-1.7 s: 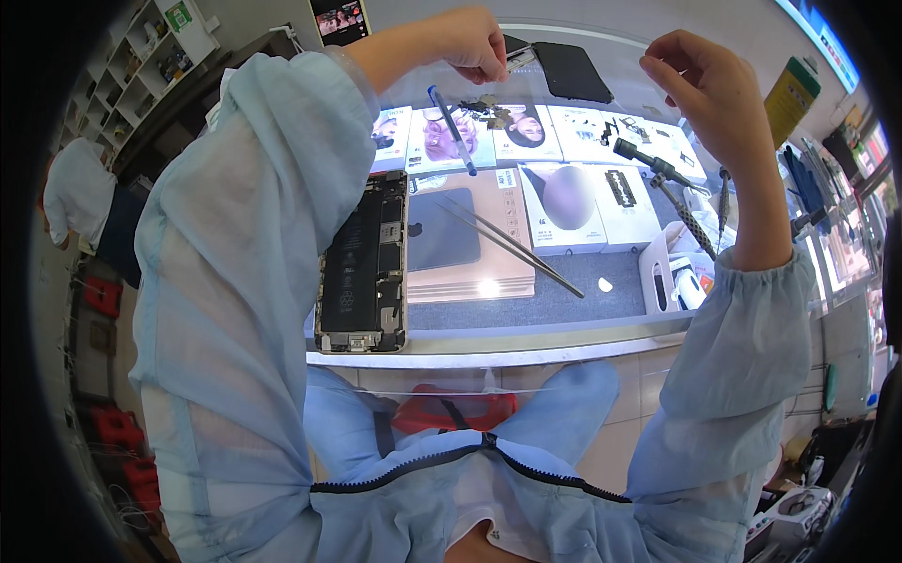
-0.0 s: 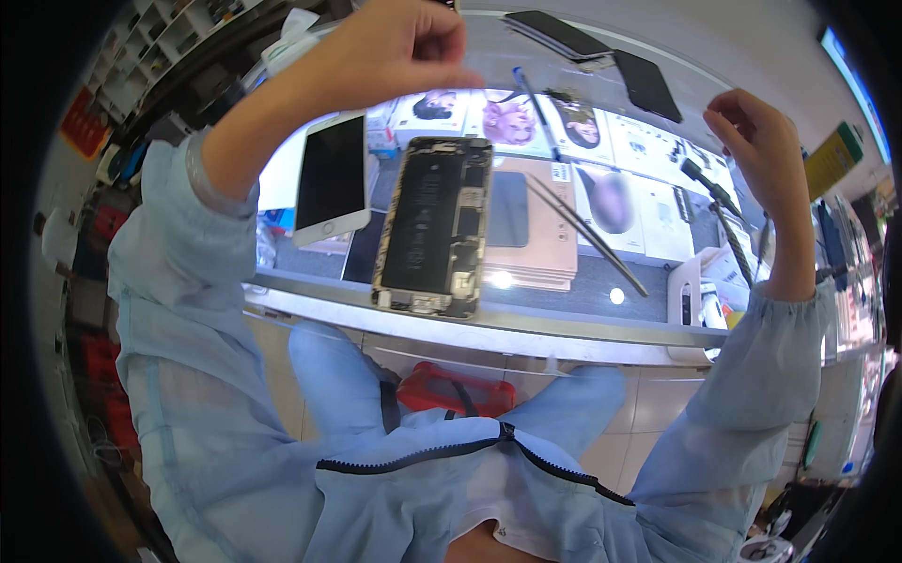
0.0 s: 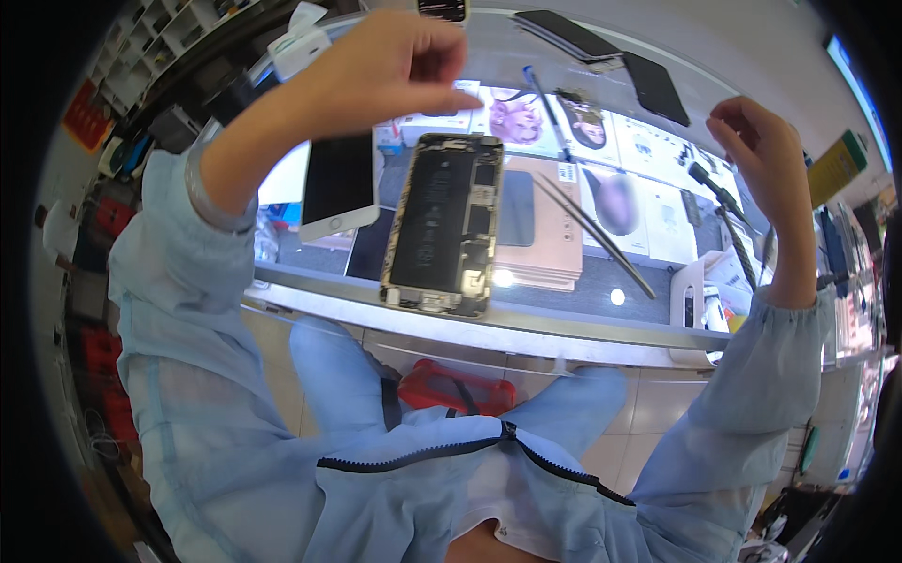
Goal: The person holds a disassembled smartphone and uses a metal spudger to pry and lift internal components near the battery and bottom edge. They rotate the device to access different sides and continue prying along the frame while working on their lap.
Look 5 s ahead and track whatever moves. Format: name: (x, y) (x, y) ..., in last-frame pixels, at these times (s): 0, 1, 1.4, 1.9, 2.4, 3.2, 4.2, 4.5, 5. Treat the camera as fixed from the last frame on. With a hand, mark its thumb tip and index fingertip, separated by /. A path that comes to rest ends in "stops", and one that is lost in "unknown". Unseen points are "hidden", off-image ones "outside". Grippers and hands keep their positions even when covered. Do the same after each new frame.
opened smartphone with exposed battery: (445, 221) (445, 221) (445, 221) (461, 230) (454, 234) (486, 212) (541, 163) (543, 162) (526, 157)
metal tweezers: (599, 235) (589, 208) (594, 215) (601, 225) (601, 225) (601, 225) hidden hidden hidden
left hand: (465, 113)/(431, 89) (428, 337)/(463, 173) (436, 331)/(464, 176) (421, 337)/(474, 154) (423, 335)/(475, 151) (455, 186)/(477, 123) (391, 117)/(408, 72) (408, 124)/(430, 135) (472, 171)/(496, 170)
right hand: (710, 122)/(713, 120) (599, 221)/(594, 196) (588, 235)/(586, 201) (716, 156)/(713, 139) (741, 232)/(744, 214) (600, 201)/(601, 123) (548, 210)/(581, 115) (550, 218)/(590, 120) (559, 156)/(567, 107)

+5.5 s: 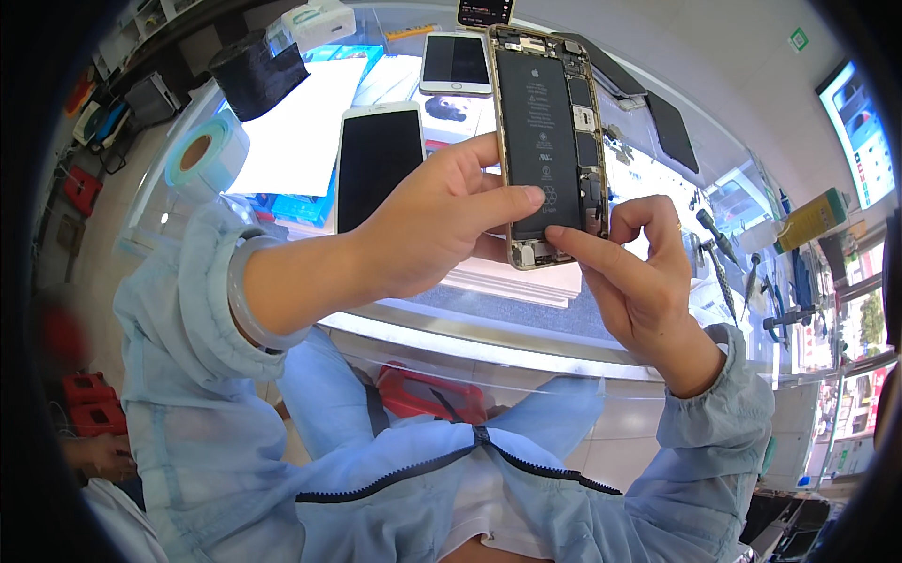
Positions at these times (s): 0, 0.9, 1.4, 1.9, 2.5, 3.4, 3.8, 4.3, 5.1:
opened smartphone with exposed battery: (551, 144) (553, 153) (550, 151) (562, 157) (555, 167) (554, 168) (548, 159) (549, 157) (549, 152)
metal tweezers: hidden hidden (647, 266) (654, 255) (632, 265) (630, 265) (630, 259) (640, 256) (641, 254)
left hand: (541, 193)/(558, 162) (541, 194)/(557, 170) (540, 192)/(555, 169) (544, 210)/(563, 171) (530, 219)/(551, 175) (535, 217)/(561, 177) (532, 209)/(556, 170) unknown
right hand: (591, 266)/(565, 237) (611, 241)/(591, 219) (638, 258)/(650, 252) (645, 258)/(637, 238) (628, 271)/(624, 251) (624, 268)/(622, 253) (620, 264)/(624, 250) (623, 261)/(633, 252) (625, 264)/(630, 242)

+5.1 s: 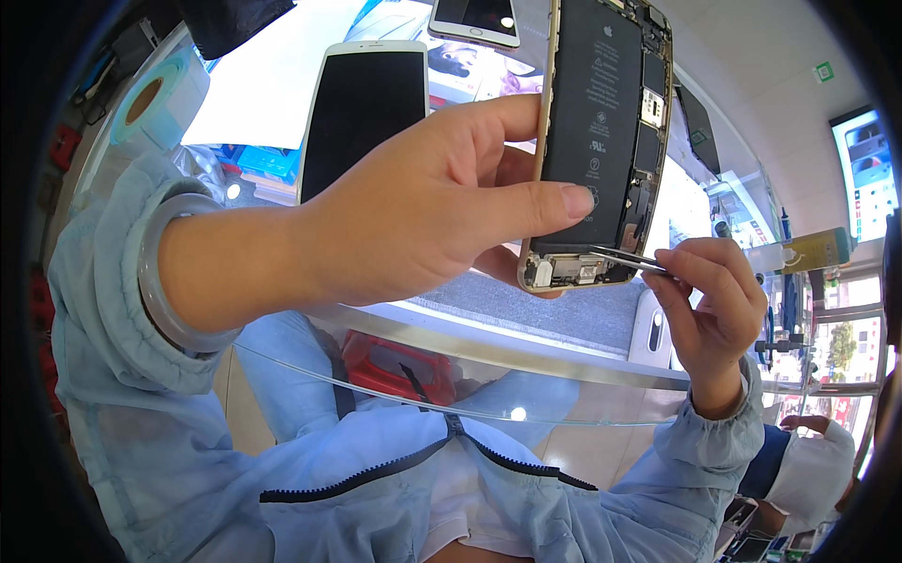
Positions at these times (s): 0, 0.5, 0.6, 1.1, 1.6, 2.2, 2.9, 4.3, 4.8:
metal tweezers: (664, 267) (661, 270) (660, 270) (649, 284) (660, 264) stops

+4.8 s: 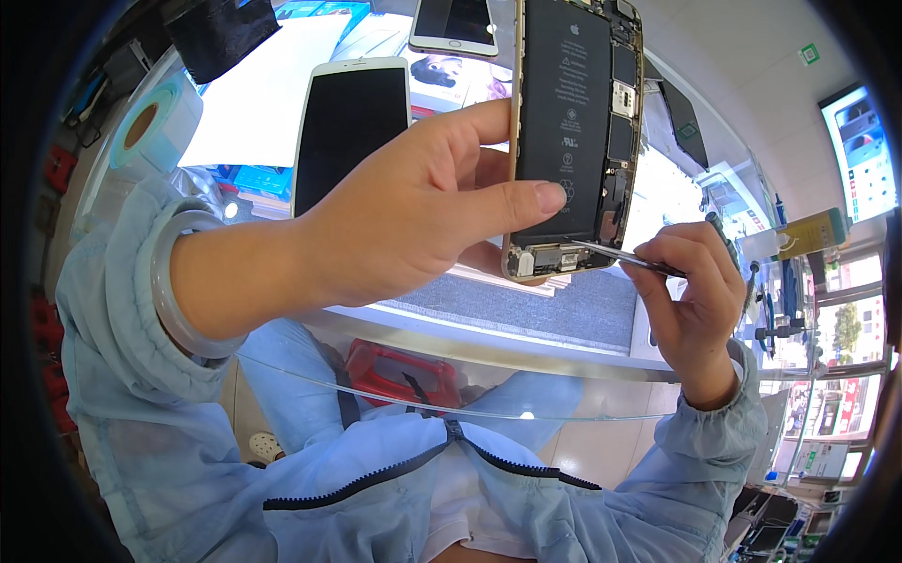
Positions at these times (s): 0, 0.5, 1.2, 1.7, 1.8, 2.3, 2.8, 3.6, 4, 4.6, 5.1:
opened smartphone with exposed battery: (578, 134) (577, 133) (578, 132) (601, 127) (601, 126) (611, 138) (611, 142) (624, 150) (600, 122) (596, 133) (599, 135)
metal tweezers: (645, 262) (639, 260) (664, 256) (624, 242) (622, 246) (617, 299) (626, 307) (643, 343) (659, 245) (640, 259) (642, 261)
left hand: (553, 193)/(575, 154) (559, 192)/(579, 153) (568, 189)/(587, 147) (590, 186)/(605, 159) (591, 188)/(607, 162) (595, 207)/(617, 175) (592, 211)/(612, 185) (596, 218)/(616, 189) (568, 165)/(601, 139) (563, 171)/(596, 142) (569, 180)/(601, 144)
right hand: (634, 263)/(646, 251) (628, 261)/(639, 250) (620, 258)/(632, 234) (593, 239)/(602, 218) (593, 239)/(600, 219) (604, 258)/(609, 241) (602, 260)/(615, 245) (610, 275)/(628, 262) (649, 250)/(660, 223) (625, 264)/(644, 249) (630, 263)/(650, 250)

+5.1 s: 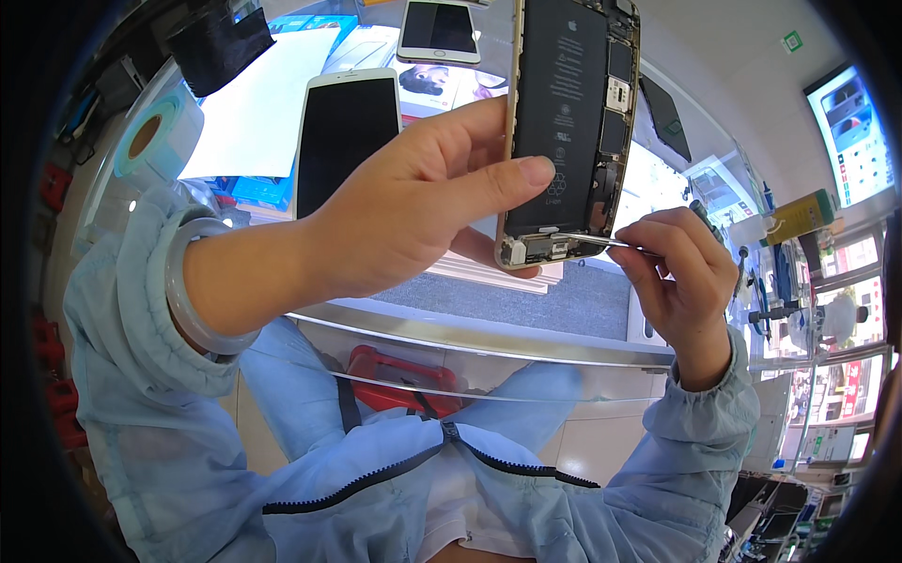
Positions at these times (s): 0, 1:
opened smartphone with exposed battery: (571, 127) (596, 133)
metal tweezers: (624, 245) (625, 307)
left hand: (544, 168)/(574, 136) (571, 204)/(596, 163)
right hand: (613, 248)/(631, 233) (580, 271)/(578, 247)

